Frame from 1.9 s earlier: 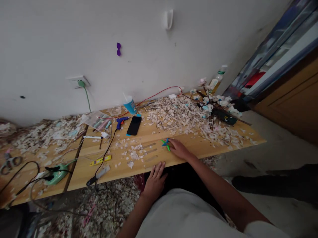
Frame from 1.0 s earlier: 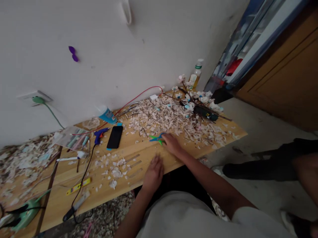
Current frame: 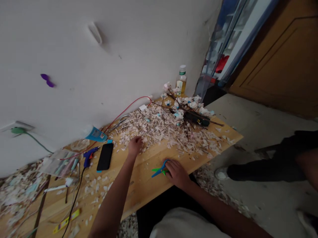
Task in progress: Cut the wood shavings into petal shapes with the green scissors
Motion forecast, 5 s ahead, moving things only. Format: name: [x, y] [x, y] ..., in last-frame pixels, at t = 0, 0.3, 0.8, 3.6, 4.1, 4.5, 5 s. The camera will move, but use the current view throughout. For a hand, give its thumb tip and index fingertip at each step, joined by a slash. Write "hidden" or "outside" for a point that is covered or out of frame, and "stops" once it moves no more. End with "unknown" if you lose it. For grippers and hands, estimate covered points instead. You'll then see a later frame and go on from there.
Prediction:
left hand: [141, 140]/[143, 139] [140, 142]/[142, 139] [140, 143]/[141, 143] [135, 116]/[134, 113] [139, 129]/[135, 125] unknown

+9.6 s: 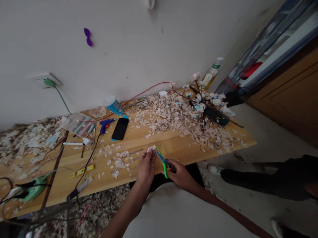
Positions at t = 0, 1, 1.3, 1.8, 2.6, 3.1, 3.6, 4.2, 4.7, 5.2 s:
small pale wood shaving: [152, 149] [153, 154] [153, 154] [153, 156] [155, 156] [154, 156] [155, 156] stops
left hand: [151, 150]/[149, 150] [158, 155]/[155, 153] [159, 156]/[155, 154] [159, 157]/[158, 156] [160, 157]/[159, 157] [160, 159]/[158, 157] [160, 159]/[159, 158] stops
right hand: [163, 172]/[164, 166] [164, 173]/[165, 168] [165, 171]/[165, 169] [167, 171]/[166, 168] [169, 171]/[167, 168] stops

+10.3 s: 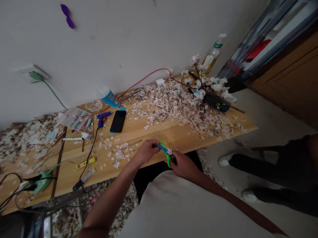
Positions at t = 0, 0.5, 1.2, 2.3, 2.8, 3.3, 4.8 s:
green and blue scissors: [166, 151] [167, 152] [170, 151] [173, 152] [206, 167] [198, 158] [192, 172]
small pale wood shaving: [160, 145] [159, 144] [161, 145] [162, 147] [158, 154] [150, 165] [155, 169]
left hand: [159, 149]/[162, 149] [161, 148]/[161, 150] [162, 148]/[163, 147] [165, 148]/[162, 149] [159, 153]/[158, 155] [154, 165]/[151, 163] [157, 170]/[154, 169]
right hand: [168, 161]/[172, 160] [171, 160]/[171, 160] [172, 159]/[174, 157] [175, 158]/[175, 161] [205, 167]/[196, 171] [187, 166]/[185, 155] [194, 175]/[190, 166]

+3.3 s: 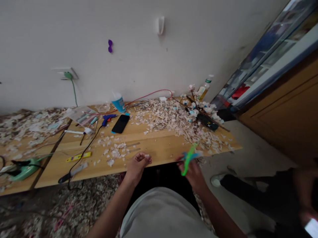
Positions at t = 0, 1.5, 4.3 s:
green and blue scissors: [189, 157] [184, 183] [195, 179]
small pale wood shaving: [147, 157] [149, 165] hidden
left hand: [151, 156]/[147, 157] [152, 166]/[148, 167] [138, 143]/[134, 136]
right hand: [180, 163]/[178, 155] [186, 185]/[183, 177] [193, 180]/[190, 181]

